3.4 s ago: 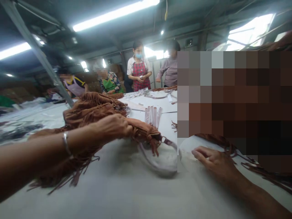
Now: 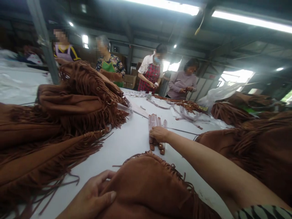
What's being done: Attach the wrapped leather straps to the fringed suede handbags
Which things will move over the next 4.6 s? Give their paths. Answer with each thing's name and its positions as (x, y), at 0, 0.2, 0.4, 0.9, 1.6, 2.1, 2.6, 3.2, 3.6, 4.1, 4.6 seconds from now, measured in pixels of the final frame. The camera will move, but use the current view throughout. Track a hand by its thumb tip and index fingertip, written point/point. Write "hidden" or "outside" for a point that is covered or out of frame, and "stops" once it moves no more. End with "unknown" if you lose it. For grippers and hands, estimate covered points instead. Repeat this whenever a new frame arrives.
brown fringed suede handbag: (151, 192) (150, 191) (146, 187) outside outside outside (116, 215) (113, 200) (109, 197) (110, 200) (116, 198)
plastic-wrapped leather strap: (151, 129) (152, 130) (157, 127) outside hidden hidden outside outside outside hidden hidden
left hand: (119, 194)/(123, 181) (119, 192)/(121, 180) (114, 183)/(115, 173) (103, 182)/(106, 183) unknown
right hand: (152, 135)/(153, 137) (150, 136)/(150, 136) (148, 127)/(147, 126) outside unknown

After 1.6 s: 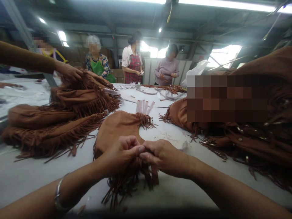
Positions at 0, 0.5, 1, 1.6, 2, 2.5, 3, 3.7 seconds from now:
plastic-wrapped leather strap: (176, 155) (190, 150) (203, 141) (205, 143) (198, 152) (188, 159) (194, 158) (196, 158)
left hand: (146, 146)/(137, 151) (156, 141)/(149, 147) (163, 158)/(166, 148) (162, 151)/(158, 150) (162, 151)/(157, 150) (162, 148)/(158, 143) stops
right hand: (144, 157)/(145, 155) (156, 156)/(159, 159) (167, 139)/(167, 141) (172, 139)/(171, 144) (165, 140)/(167, 146) (163, 141)/(165, 145) (165, 141)/(166, 145) (164, 139)/(165, 144)

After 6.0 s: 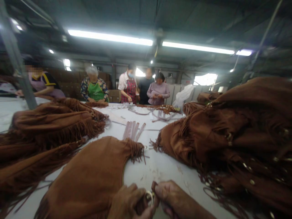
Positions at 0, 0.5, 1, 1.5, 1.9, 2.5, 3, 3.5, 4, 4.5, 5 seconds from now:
brown fringed suede handbag: (89, 182) (91, 182) (89, 185) (89, 181) (88, 182) (89, 182) (91, 181) (88, 184) (84, 187) (90, 184) (89, 192)
plastic-wrapped leather strap: (192, 213) (207, 205) (207, 205) (202, 207) (201, 207) (203, 214) (207, 199) (216, 203) (184, 180) (181, 166) (163, 181)
left hand: (146, 200)/(144, 199) (151, 209)/(147, 204) (150, 211)/(146, 207) (148, 213)/(143, 208) outside/(145, 213) outside outside unknown
right hand: (155, 181)/(155, 202) (160, 199)/(164, 213) (158, 214)/outside (152, 206)/outside (152, 210)/(165, 218) (149, 211)/outside outside outside (183, 154)/(189, 172) (167, 168)/(165, 174) (162, 218)/outside

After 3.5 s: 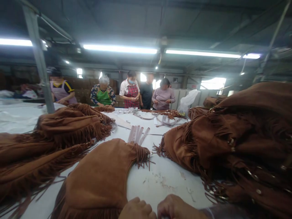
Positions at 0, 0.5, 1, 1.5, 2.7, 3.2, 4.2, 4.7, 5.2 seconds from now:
brown fringed suede handbag: (96, 181) (93, 183) (97, 183) (98, 186) (98, 186) (106, 179) (98, 179) (101, 173) (101, 168)
plastic-wrapped leather strap: (217, 211) (183, 185) (181, 171) (162, 182) outside outside outside outside outside
right hand: outside (183, 160)/(190, 178) (167, 172)/(165, 178) (159, 215)/outside (156, 144)/(155, 148) (157, 171)/(160, 174) (157, 166)/(159, 172) (155, 170)/(158, 176) (150, 176)/(154, 180)

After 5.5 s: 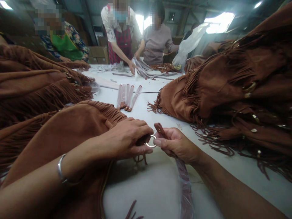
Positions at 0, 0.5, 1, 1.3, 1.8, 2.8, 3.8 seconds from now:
brown fringed suede handbag: (64, 152) (67, 150) (71, 147) stops
plastic-wrapped leather strap: (186, 195) (178, 190) (171, 183) (175, 188) (175, 190) (176, 182) (174, 183)
left hand: (153, 150)/(151, 139) (144, 145)/(142, 139) (144, 143)/(141, 139) (147, 149)/(145, 143) (148, 151)/(153, 139) (146, 142)/(147, 135) (146, 144)/(146, 136)
right hand: (153, 141)/(158, 142) (151, 136)/(154, 140) (149, 134)/(153, 139) (150, 136)/(154, 141) (154, 141)/(156, 142) (152, 132)/(152, 138) (151, 132)/(151, 140)

